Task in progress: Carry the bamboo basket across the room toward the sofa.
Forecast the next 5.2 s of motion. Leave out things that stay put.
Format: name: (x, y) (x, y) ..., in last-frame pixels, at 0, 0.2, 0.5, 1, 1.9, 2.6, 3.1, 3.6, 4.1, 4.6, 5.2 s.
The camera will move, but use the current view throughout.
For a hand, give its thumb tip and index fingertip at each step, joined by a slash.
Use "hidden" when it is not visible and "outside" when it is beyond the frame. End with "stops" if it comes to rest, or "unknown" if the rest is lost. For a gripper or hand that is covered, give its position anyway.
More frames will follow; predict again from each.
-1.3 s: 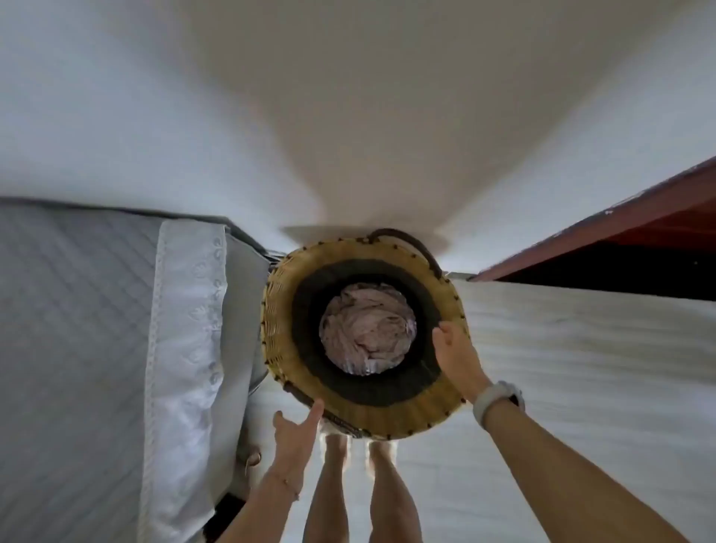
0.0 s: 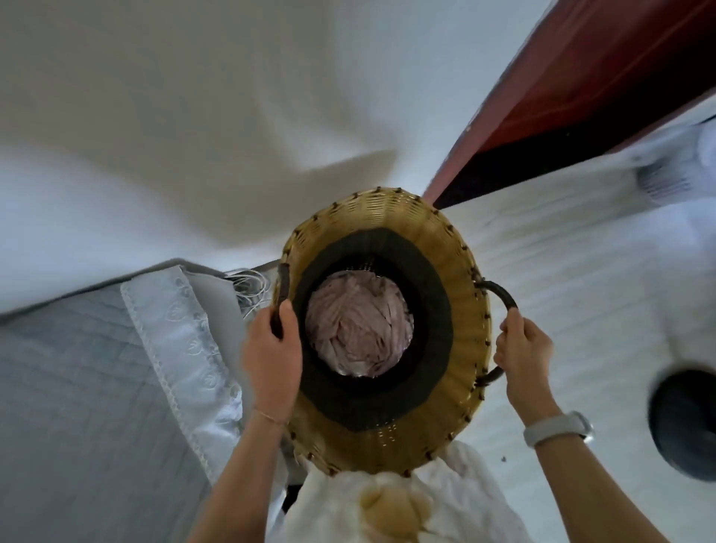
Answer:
woven bamboo basket with pink clothes: (378, 331) (410, 345) (540, 436) outside outside outside outside hidden hidden hidden hidden
left hand: (283, 299)/(289, 321) (316, 299)/(318, 322) (487, 341)/(462, 355) outside outside outside unknown
right hand: (509, 311)/(499, 335) (552, 356)/(533, 380) (693, 530)/(651, 535) outside outside outside unknown

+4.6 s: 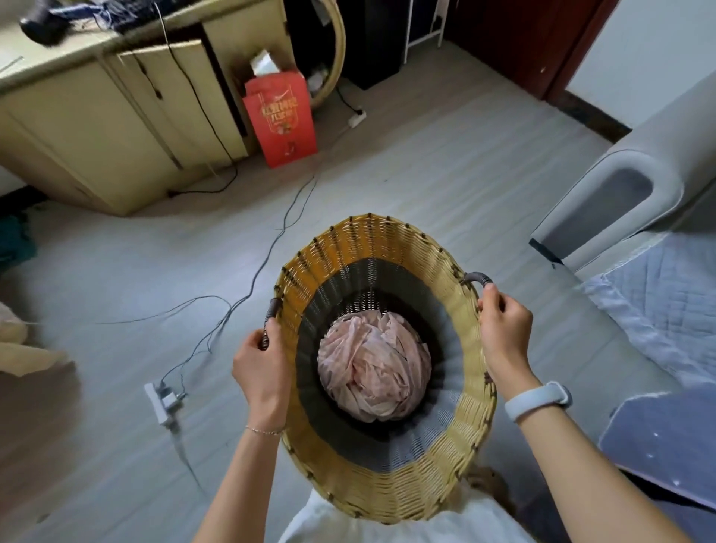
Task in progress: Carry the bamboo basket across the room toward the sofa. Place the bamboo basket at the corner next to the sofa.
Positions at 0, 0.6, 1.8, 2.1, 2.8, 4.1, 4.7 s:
woven bamboo basket with pink clothes: (381, 367) (373, 145) outside outside outside (655, 55) (659, 53)
left hand: (269, 321)/(282, 354) (300, 99)/(307, 126) outside outside outside (628, 37)/(622, 47) (633, 34)/(626, 43)
right hand: (491, 287)/(478, 315) (460, 105)/(451, 122) outside outside outside (702, 67)/(699, 76) (705, 63)/(704, 72)

